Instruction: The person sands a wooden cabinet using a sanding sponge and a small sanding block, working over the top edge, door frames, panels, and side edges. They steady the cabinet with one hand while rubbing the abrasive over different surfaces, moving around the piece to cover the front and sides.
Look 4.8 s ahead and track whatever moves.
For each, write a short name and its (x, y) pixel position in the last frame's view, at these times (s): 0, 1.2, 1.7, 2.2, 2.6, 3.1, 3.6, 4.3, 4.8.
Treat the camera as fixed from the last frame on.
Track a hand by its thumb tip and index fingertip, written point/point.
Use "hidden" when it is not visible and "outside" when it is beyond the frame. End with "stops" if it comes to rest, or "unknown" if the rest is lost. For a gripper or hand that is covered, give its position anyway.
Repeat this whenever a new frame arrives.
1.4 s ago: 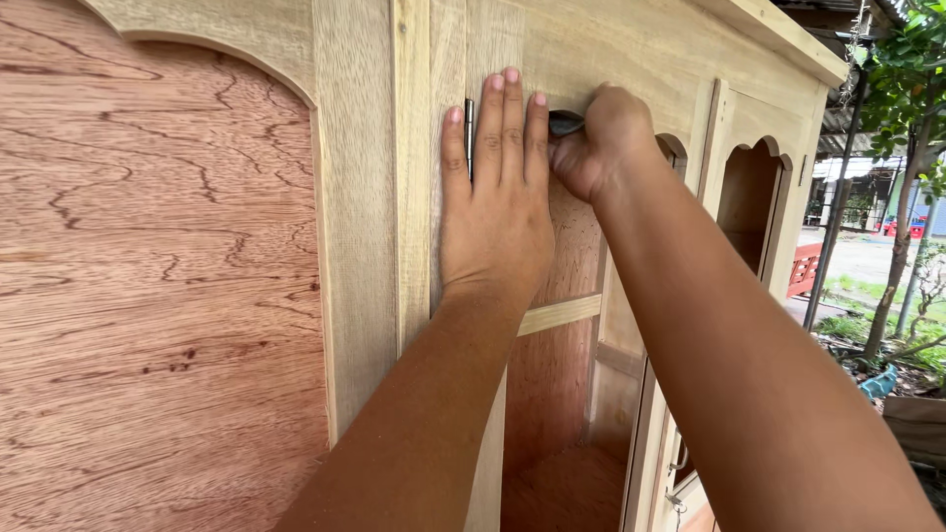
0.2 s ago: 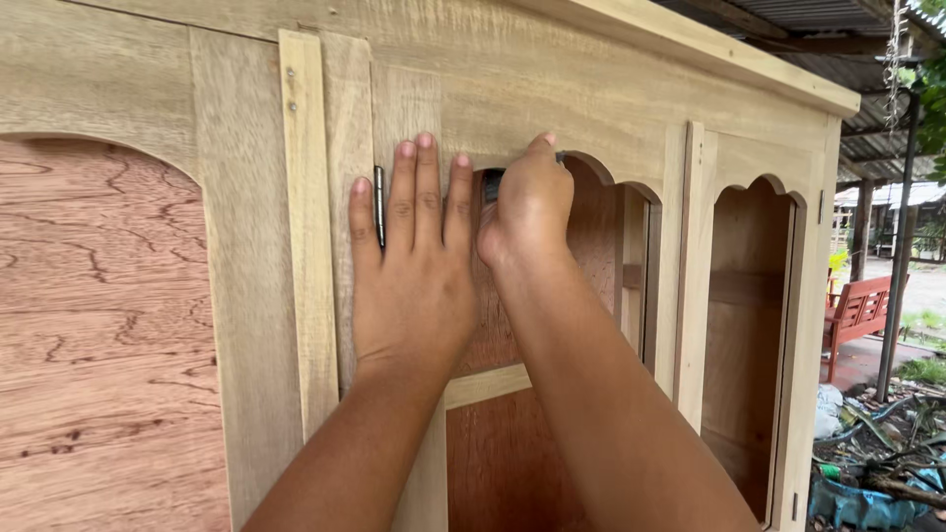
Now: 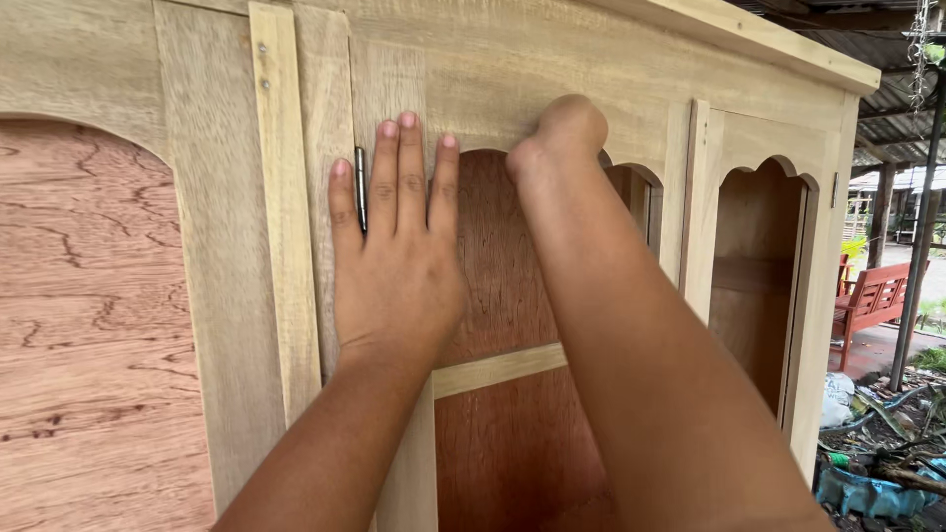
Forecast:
folded yellow and black sandpaper: (506, 154) (607, 83) (537, 128) (510, 314) (513, 190) (493, 172) (479, 161) (508, 158) (459, 132)
left hand: (423, 246)/(441, 141) (391, 237)/(407, 135) (385, 245)/(404, 135) (515, 328)/(511, 322) (476, 156)/(493, 166) (459, 143)/(463, 111) (494, 165)/(485, 147) (520, 145)/(500, 127) (484, 136)/(486, 128)
right hand: (563, 110)/(532, 105) (580, 120)/(582, 66) (543, 192)/(535, 149) (555, 310)/(555, 281) (591, 239)/(599, 178) (599, 243)/(647, 160) (601, 246)/(641, 164) (607, 236)/(649, 161) (617, 238)/(651, 160)

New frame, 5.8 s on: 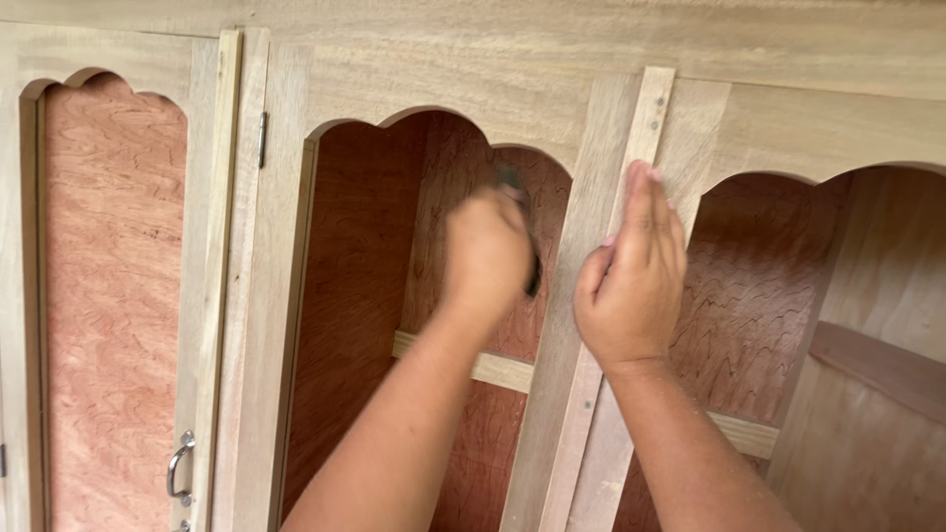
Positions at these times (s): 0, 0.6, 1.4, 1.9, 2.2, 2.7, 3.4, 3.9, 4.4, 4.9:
folded yellow and black sandpaper: (522, 222) (527, 229) (535, 239) (577, 100) (534, 183) (555, 62) (577, 92) (568, 174) (562, 219) (563, 171)
left hand: (513, 184)/(517, 199) (542, 164)/(543, 159) (525, 285)/(537, 238) (630, 110)/(648, 55) (575, 225)/(604, 170) (596, 96)/(628, 41) (636, 111)/(663, 55) (619, 206)/(644, 162) (603, 246)/(632, 212) (587, 214)/(636, 173)
right hand: (617, 241)/(649, 164) (618, 242)/(644, 163) (630, 249)/(684, 175) (637, 321)/(685, 261) (636, 307)/(675, 261) (624, 310)/(677, 269) (617, 315)/(674, 275) (613, 302)/(604, 327) (617, 306)/(609, 330) (624, 309)/(610, 332)

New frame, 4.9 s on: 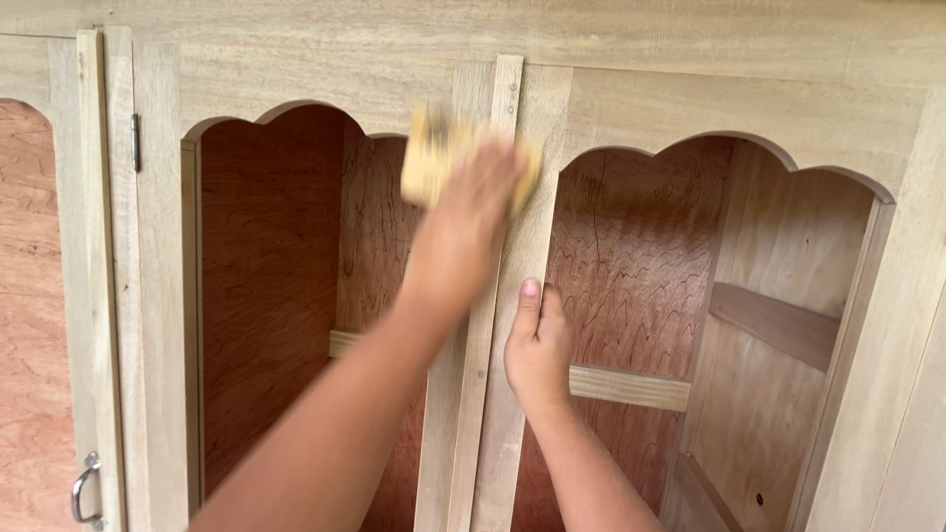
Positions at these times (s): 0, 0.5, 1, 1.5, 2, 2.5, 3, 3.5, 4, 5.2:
folded yellow and black sandpaper: (452, 158) (460, 119) (466, 291) (462, 258) (464, 477) (462, 455) (460, 433) (451, 207) (403, 529) (509, 421)
left hand: (480, 198)/(520, 156) (507, 135)/(534, 81) (490, 333)/(537, 311) (483, 321)/(541, 287) (480, 528)/(526, 495) unknown
right hand: (530, 285)/(524, 309) (569, 316)/(538, 304) (603, 379)/(559, 372) (611, 479)/(578, 472) (594, 491)/(563, 487) (593, 468)/(566, 467) (556, 437)/(541, 434) (530, 348)/(528, 360) (531, 388)/(562, 370) (465, 463)/(473, 406)

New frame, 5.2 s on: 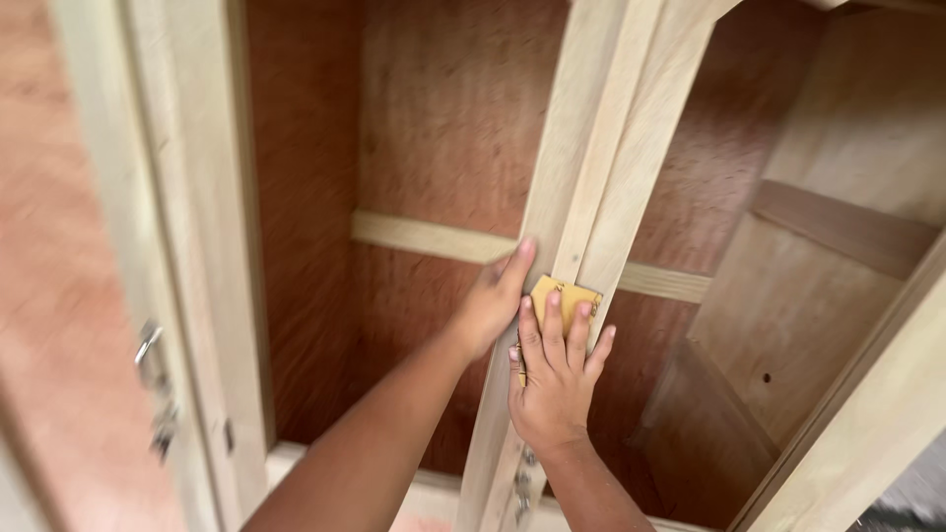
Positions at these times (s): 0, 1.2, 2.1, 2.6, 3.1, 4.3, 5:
folded yellow and black sandpaper: (563, 306) (572, 303) (580, 318) (507, 449) (512, 461) (577, 438) (643, 245)
left hand: (533, 240)/(553, 260) (457, 408)/(447, 434) (446, 475)/(417, 483) (433, 476)/(406, 490) (436, 476)/(407, 497) (450, 481)/(417, 498) (435, 464)/(401, 491)
right hand: (516, 343)/(529, 291) (517, 334)/(555, 299) (529, 367)/(555, 318) (473, 479)/(498, 441) (483, 504)/(503, 455) (526, 476)/(563, 419) (587, 293)/(621, 254)

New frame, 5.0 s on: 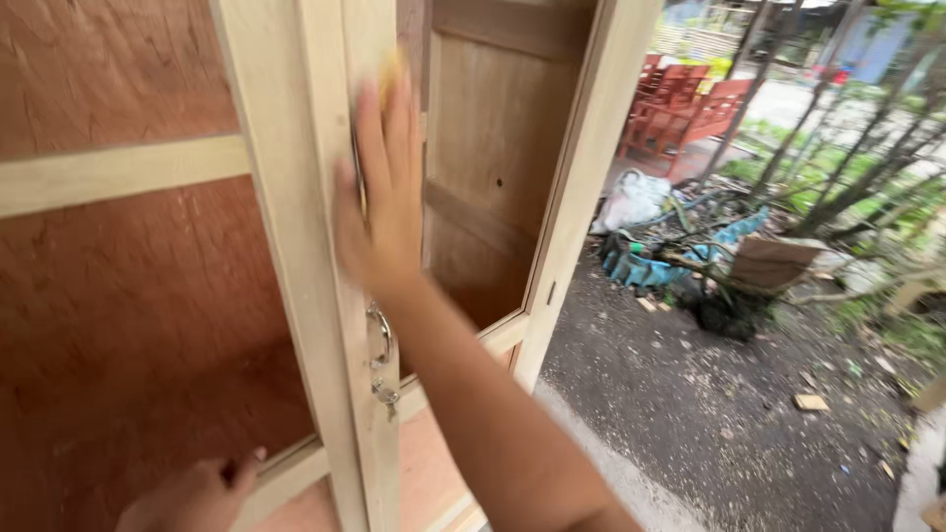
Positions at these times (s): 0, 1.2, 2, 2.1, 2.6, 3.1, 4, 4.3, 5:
folded yellow and black sandpaper: (387, 86) (482, 317) (433, 395) (434, 397) (475, 358) (409, 514) (525, 378) (504, 368) (415, 418)
left hand: (264, 441)/(241, 494) (235, 461)/(189, 477) (228, 476)/outside (229, 476)/outside (231, 472)/(202, 517) outside/(394, 499) (504, 369)/(525, 333) (492, 369)/(517, 334) (402, 418)/(445, 385)
right hand: (349, 167)/(370, 104) (479, 351)/(461, 323) (424, 399)/(445, 371) (437, 388)/(459, 364) (464, 364)/(484, 341) (394, 526)/(400, 512) (529, 434)/(521, 428) (532, 426)/(525, 419) (488, 487)/(482, 479)

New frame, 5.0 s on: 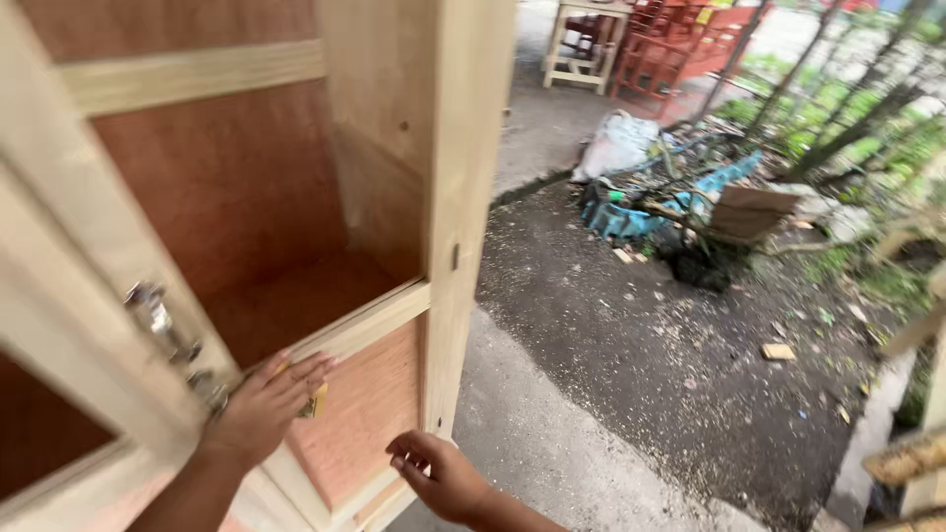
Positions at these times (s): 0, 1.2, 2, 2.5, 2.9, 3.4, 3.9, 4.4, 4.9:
folded yellow and black sandpaper: (307, 396) (398, 340) (115, 466) (129, 400) outside outside outside outside (45, 530)
left hand: (292, 396)/(346, 358) (383, 346)/(414, 308) (123, 483)/(188, 412) (139, 391)/(181, 399) outside outside outside (64, 527)/outside (43, 509)/(74, 494)
right hand: (392, 464)/(389, 454) (388, 396)/(382, 386) (304, 393)/(290, 370) (252, 400)/(259, 354) (251, 418)/(267, 344) (253, 419)/(279, 349) (277, 407)/(295, 358) (269, 410)/(275, 374) (257, 422)/(285, 393)

